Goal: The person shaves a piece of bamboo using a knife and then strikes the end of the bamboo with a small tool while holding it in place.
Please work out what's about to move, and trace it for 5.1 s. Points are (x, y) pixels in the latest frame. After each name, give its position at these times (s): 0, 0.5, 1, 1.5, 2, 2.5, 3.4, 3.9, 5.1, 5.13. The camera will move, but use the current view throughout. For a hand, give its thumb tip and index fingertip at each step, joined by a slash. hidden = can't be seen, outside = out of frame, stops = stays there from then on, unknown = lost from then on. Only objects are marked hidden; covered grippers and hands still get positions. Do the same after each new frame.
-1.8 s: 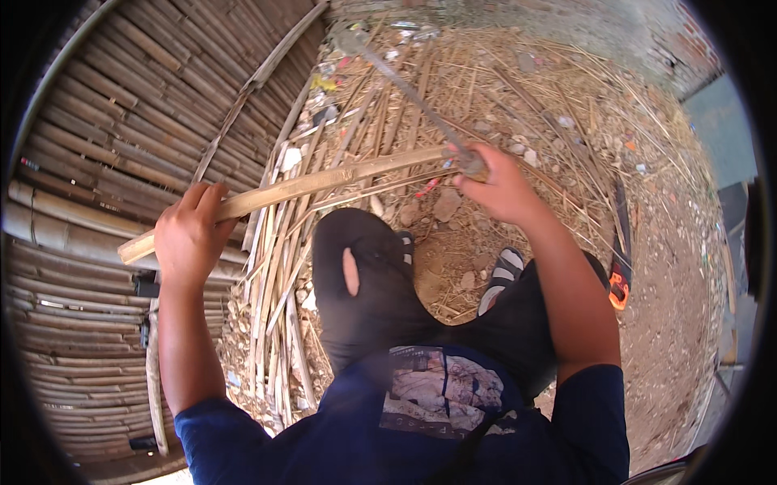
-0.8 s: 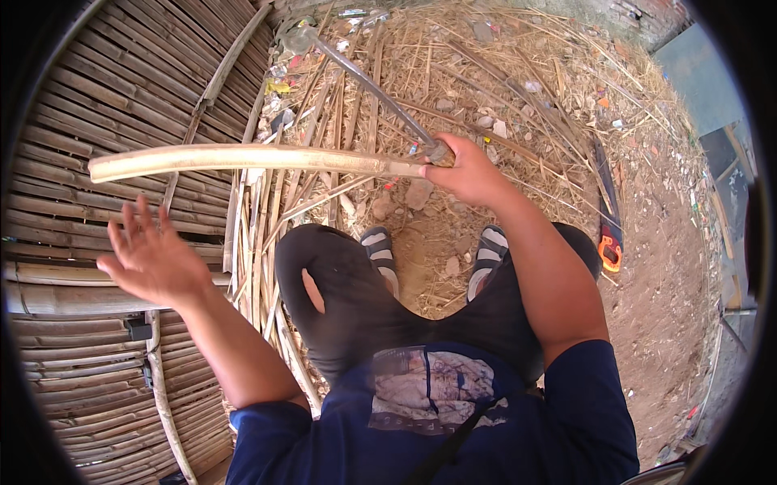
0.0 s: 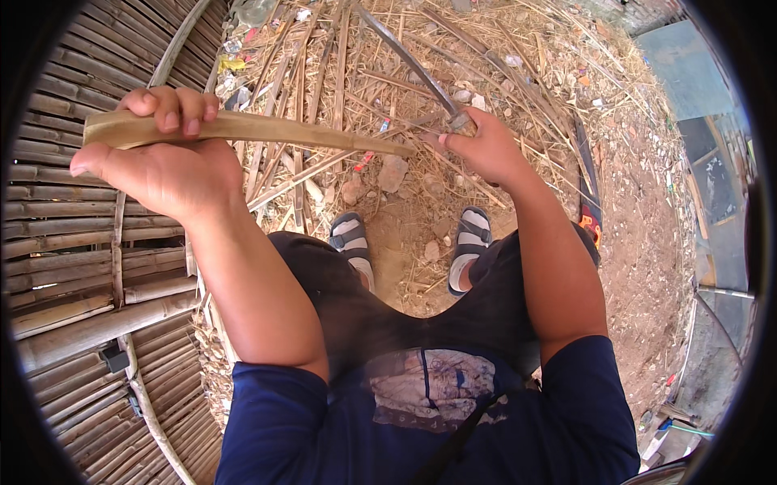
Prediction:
long pale bamboo strip: (273, 130) (257, 129) (248, 131) (253, 109) (251, 113) (250, 119) (255, 117) (253, 117) (255, 123) (254, 124)
long knife with wooden handle: (419, 69) (407, 76) (360, 103) (351, 141) (341, 67) (315, 127) (338, 80) (313, 104) (313, 134) (313, 134)
left hand: (65, 206)/(148, 112) (111, 169)/(194, 102) (85, 157)/(171, 105) (130, 76)/(162, 90) (125, 88)/(151, 102) (127, 98)/(146, 109) (131, 92)/(150, 102) (133, 92)/(152, 106) (128, 102)/(145, 117) (127, 102)/(145, 118)
right hand: (445, 141)/(455, 124) (426, 141)/(444, 124) (389, 158)/(401, 153) (369, 184)/(377, 166) (343, 132)/(353, 123) (346, 168)/(352, 149) (335, 148)/(346, 134) (342, 157)/(351, 146) (340, 181)/(348, 164) (341, 179)/(348, 162)

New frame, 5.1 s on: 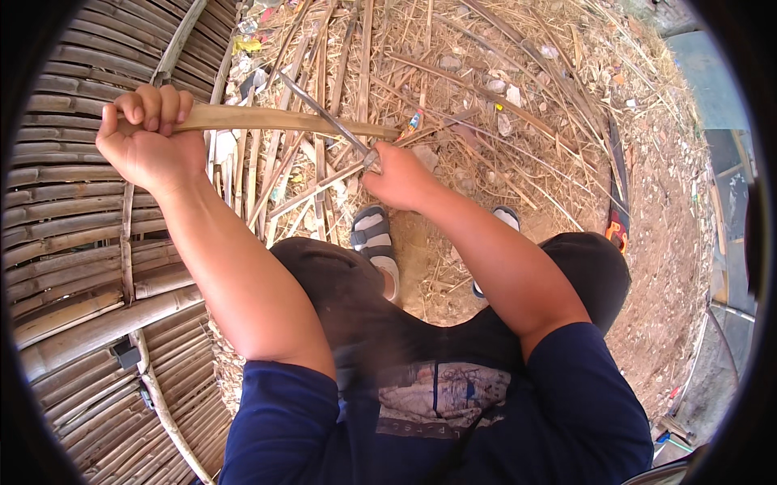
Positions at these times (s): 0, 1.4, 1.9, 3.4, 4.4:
long pale bamboo strip: (267, 119) (277, 106) (280, 107) (266, 119) (276, 107)
long knife with wooden handle: (336, 125) (376, 127) (388, 137) (303, 109) (368, 129)
left hand: (114, 104)/(136, 121) (123, 78)/(151, 96) (125, 78)/(148, 98) (52, 171)/(121, 134) (82, 75)/(143, 79)
right hand: (368, 176)/(375, 156) (388, 180)/(395, 162) (399, 186)/(407, 169) (347, 176)/(351, 159) (379, 181)/(385, 167)

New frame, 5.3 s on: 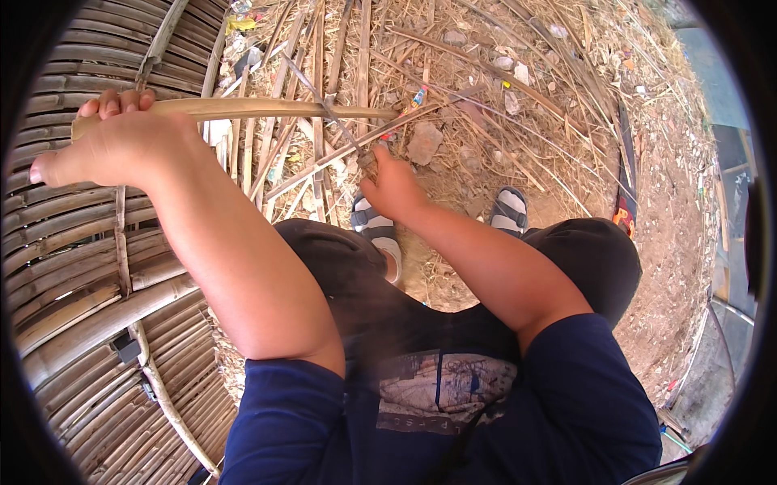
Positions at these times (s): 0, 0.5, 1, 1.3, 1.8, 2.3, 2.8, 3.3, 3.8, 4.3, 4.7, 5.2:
long pale bamboo strip: (253, 108) (254, 110) (250, 109) (249, 110) (256, 107) (258, 106) (241, 97) (250, 105) (243, 113) (247, 117) (250, 106) (252, 99)
long knife with wooden handle: (334, 118) (328, 136) (290, 121) (353, 123) (362, 125) (336, 126) (361, 116) (337, 106) (390, 128) (359, 125) (332, 104) (350, 113)
left hand: (45, 188)/(99, 114) (50, 184)/(98, 118) (49, 178)/(98, 117) (52, 174)/(100, 120) (52, 162)/(103, 115) (55, 159)/(99, 108) (42, 141)/(91, 96) (43, 193)/(94, 119) (55, 180)/(99, 137) (58, 169)/(102, 138) (63, 128)/(101, 117) (64, 102)/(108, 102)
right hand: (363, 181)/(370, 155) (358, 188)/(366, 165) (346, 185)/(356, 165) (374, 180)/(380, 159) (381, 180)/(390, 160) (368, 183)/(376, 165) (378, 174)/(387, 159) (361, 172)/(366, 154) (405, 177)/(414, 160) (371, 171)/(377, 151) (354, 170)/(360, 148) (365, 171)/(372, 150)

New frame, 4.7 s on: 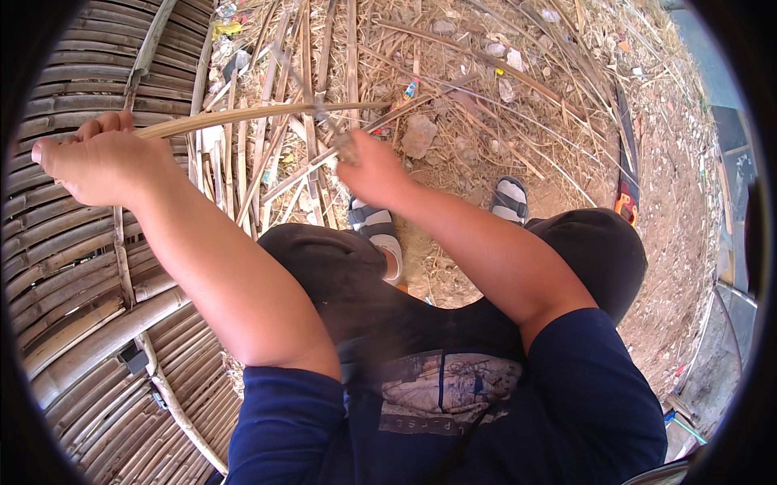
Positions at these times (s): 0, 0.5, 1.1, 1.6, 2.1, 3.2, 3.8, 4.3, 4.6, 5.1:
long pale bamboo strip: (228, 116) (228, 110) (231, 109) (236, 111) (240, 106) (219, 154) (212, 171) (217, 164) (210, 140) (212, 147)
long knife with wooden handle: (317, 104) (337, 112) (347, 113) (353, 111) (356, 122) (402, 112) (304, 115) (353, 129) (328, 134) (354, 131)
left hand: (47, 161)/(82, 145) (44, 137)/(86, 131) (49, 126)/(87, 129) (52, 127)/(85, 147) (58, 112)/(84, 148) unknown
right hand: (344, 170)/(349, 147) (355, 170)/(362, 148) (365, 168)/(371, 150) (377, 168)/(385, 148) (376, 172)/(382, 149) (407, 160)/(414, 148) (351, 178)/(355, 157) (372, 183)/(382, 166) (352, 188)/(359, 173) (372, 181)/(378, 166)

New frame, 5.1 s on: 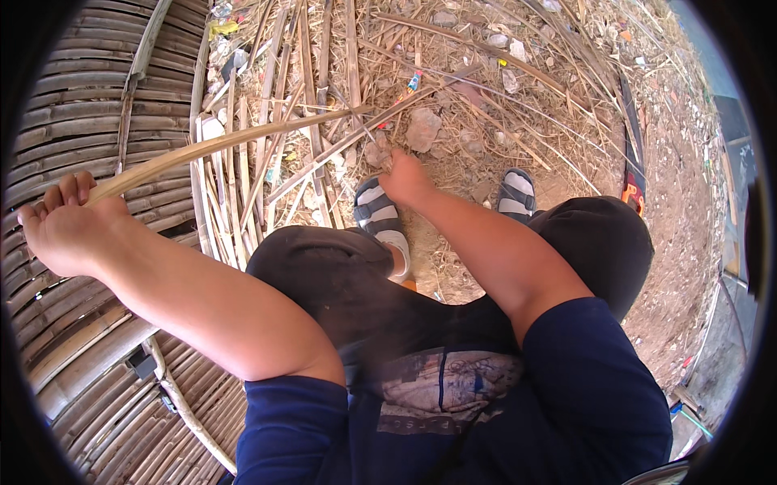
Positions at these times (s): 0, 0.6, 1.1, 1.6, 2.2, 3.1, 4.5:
long knife with wooden handle: (361, 125) (347, 121) (395, 140) (277, 120) (329, 132) (281, 130) (356, 123)
left hand: (33, 208)/(46, 206) (39, 213)/(56, 211) (38, 212)/(56, 214) (30, 194)/(49, 203) (29, 188)/(48, 202) (37, 197)/(52, 205) (39, 204)/(55, 210)
right hand: (380, 175)/(386, 160) (366, 173)/(373, 156) (393, 180)/(404, 163) (327, 175)/(329, 153) (351, 181)/(356, 162) (327, 183)/(330, 161) (366, 175)/(372, 157)

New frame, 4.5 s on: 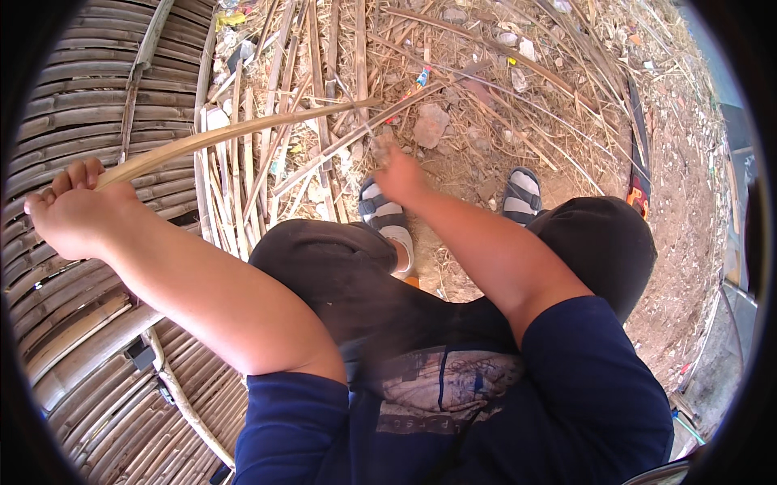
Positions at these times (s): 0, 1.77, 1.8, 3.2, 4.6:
long pale bamboo strip: (221, 133) (223, 121) (222, 121) (230, 118) (230, 120)
long knife with wooden handle: (362, 118) (359, 109) (358, 110) (329, 106) (256, 104)
left hand: (39, 195)/(54, 201) (25, 180)/(51, 205) (25, 181)/(52, 206) (32, 178)/(51, 205) unknown
right hand: (371, 170)/(377, 152) (376, 164)/(384, 144) (378, 165)/(385, 144) (358, 156)/(361, 136) (328, 162)/(328, 139)

